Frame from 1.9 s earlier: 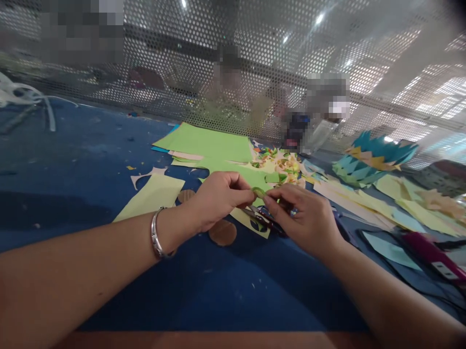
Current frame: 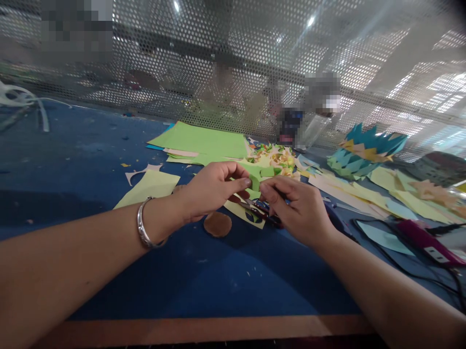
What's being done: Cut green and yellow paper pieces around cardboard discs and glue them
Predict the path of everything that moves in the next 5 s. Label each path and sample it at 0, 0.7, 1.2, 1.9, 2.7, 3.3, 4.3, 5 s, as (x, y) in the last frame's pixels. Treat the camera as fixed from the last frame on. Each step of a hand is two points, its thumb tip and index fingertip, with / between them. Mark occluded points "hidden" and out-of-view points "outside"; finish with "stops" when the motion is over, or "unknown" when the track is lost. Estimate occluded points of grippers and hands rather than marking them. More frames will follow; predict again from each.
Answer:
left hand: (257, 182)/(253, 186) (258, 181)/(259, 183) (264, 179)/(263, 183) (254, 176)/(258, 177) (253, 178)/(260, 178) (256, 187)/(262, 184) (261, 192)/(266, 189) (263, 189)/(263, 188)
right hand: (262, 188)/(260, 198) (263, 190)/(262, 198) (258, 194)/(256, 194) (261, 192)/(260, 192) (263, 191)/(259, 193) (266, 190)/(263, 193) (268, 193)/(264, 189) (268, 191)/(261, 184)

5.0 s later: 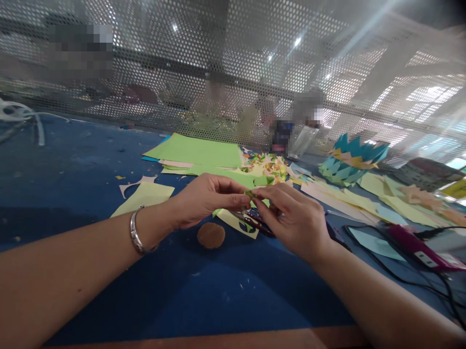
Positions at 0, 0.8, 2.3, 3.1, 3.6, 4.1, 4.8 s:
small green paper piece: (250, 195) (246, 197) (238, 199) (235, 189) (240, 191) (241, 196) (246, 212)
blue hot glue gun: (330, 228) (330, 228) (330, 228) (316, 214) (313, 210) (333, 201) (336, 199)
left hand: (253, 201)/(254, 199) (251, 189)/(247, 198) (247, 187)/(244, 195) (238, 187)/(233, 186) (243, 194)/(236, 186) (243, 196)/(237, 193) (246, 209)/(250, 205)
right hand: (259, 202)/(252, 195) (259, 203)/(250, 195) (257, 208)/(252, 212) (269, 204)/(270, 203) (319, 225)/(328, 226) (342, 210)/(349, 221) (339, 208)/(328, 211)

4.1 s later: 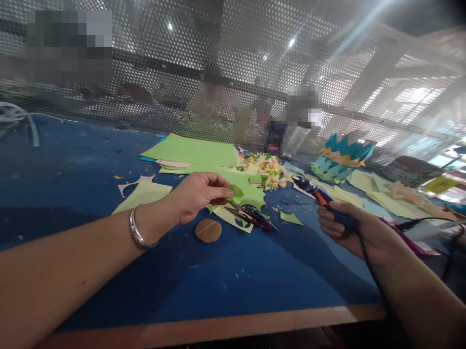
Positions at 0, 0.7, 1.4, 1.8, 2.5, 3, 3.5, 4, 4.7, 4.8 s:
small green paper piece: (236, 193) (241, 208) (239, 201) (241, 205) (241, 212) (241, 216) stops
blue hot glue gun: (320, 197) (321, 193) (312, 196) (294, 207) (291, 212) (289, 214) stops
left hand: (238, 193)/(233, 190) (241, 204)/(245, 201) (240, 198)/(237, 191) (241, 202)/(238, 203) (245, 204)/(239, 205) (241, 208)/(240, 210) stops
right hand: (328, 205)/(335, 214) (323, 202)/(315, 204) (308, 211)/(307, 217) (285, 222)/(302, 242) (282, 226)/(287, 238) (282, 228)/(288, 242) (282, 230)/(294, 244) (284, 229)/(296, 242) (285, 229)/(289, 238) (285, 230)/(289, 240)

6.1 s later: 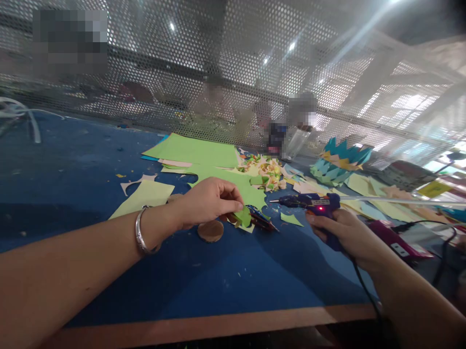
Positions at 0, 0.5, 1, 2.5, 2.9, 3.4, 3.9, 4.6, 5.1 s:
small green paper piece: (243, 215) (245, 213) (248, 212) (249, 199) (253, 203) (252, 205) (251, 197) (238, 225) (238, 225)
blue hot glue gun: (315, 206) (304, 209) hidden (316, 222) stops
left hand: (245, 209)/(243, 211) (247, 205)/(244, 207) (247, 205)/(244, 208) (252, 189)/(247, 194) (254, 202)/(248, 202) (253, 205)/(248, 208) (253, 195)/(248, 203) (248, 210)/(247, 212) (261, 204)/(254, 212)
right hand: (303, 217)/(322, 237) (306, 214)/(323, 226) (258, 212)/(258, 213) (259, 206)/(259, 212) (260, 206)/(261, 213) (258, 210)/(257, 215) (262, 205)/(263, 215) (252, 210)/(255, 218) (254, 207)/(257, 219)

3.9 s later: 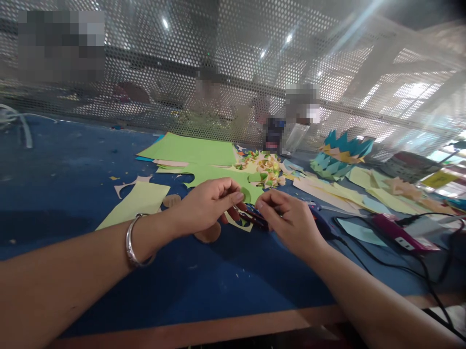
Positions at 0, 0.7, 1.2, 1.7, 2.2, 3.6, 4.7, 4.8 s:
small green paper piece: (248, 196) (235, 225) (235, 225) (235, 225) (235, 225) (224, 201) (232, 239) (232, 239)
small scissors: (253, 215) (253, 215) (253, 215) (253, 215) (253, 215) (242, 210) (249, 202) (246, 200)
left hand: (249, 194)/(245, 203) (245, 210)/(244, 212) (257, 203)/(250, 212) (221, 178)/(213, 189) (238, 201)/(233, 198) (229, 201)/(230, 197) unknown
right hand: (259, 204)/(260, 214) (249, 210)/(252, 217) (250, 207)/(254, 219) (256, 202)/(258, 211) (253, 204)/(254, 212) (250, 217)/(248, 222) (254, 208)/(256, 210) (256, 205)/(259, 207)

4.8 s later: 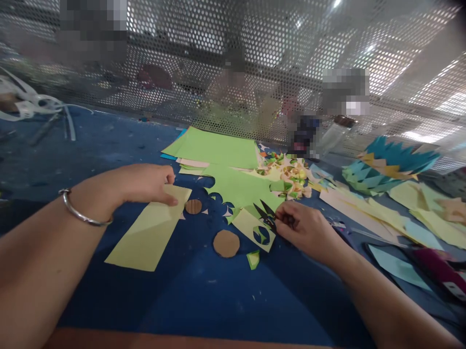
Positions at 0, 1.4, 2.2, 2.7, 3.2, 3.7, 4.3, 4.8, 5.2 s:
small scissors: (269, 216) (273, 212) (260, 218) (260, 219) (260, 218) (259, 220) (257, 222) (256, 223) (255, 225)
long yellow paper strip: hidden (210, 259) (209, 251) (209, 252) (207, 254) (211, 265) (210, 269) (211, 272) (210, 275)
right hand: (280, 224)/(283, 227) (264, 220)/(265, 228) (262, 226)/(270, 239) (261, 225)/(272, 240) (262, 225)/(272, 240) (261, 226)/(271, 242) (260, 228)/(272, 244) (258, 229)/(274, 246) (258, 230)/(269, 245)

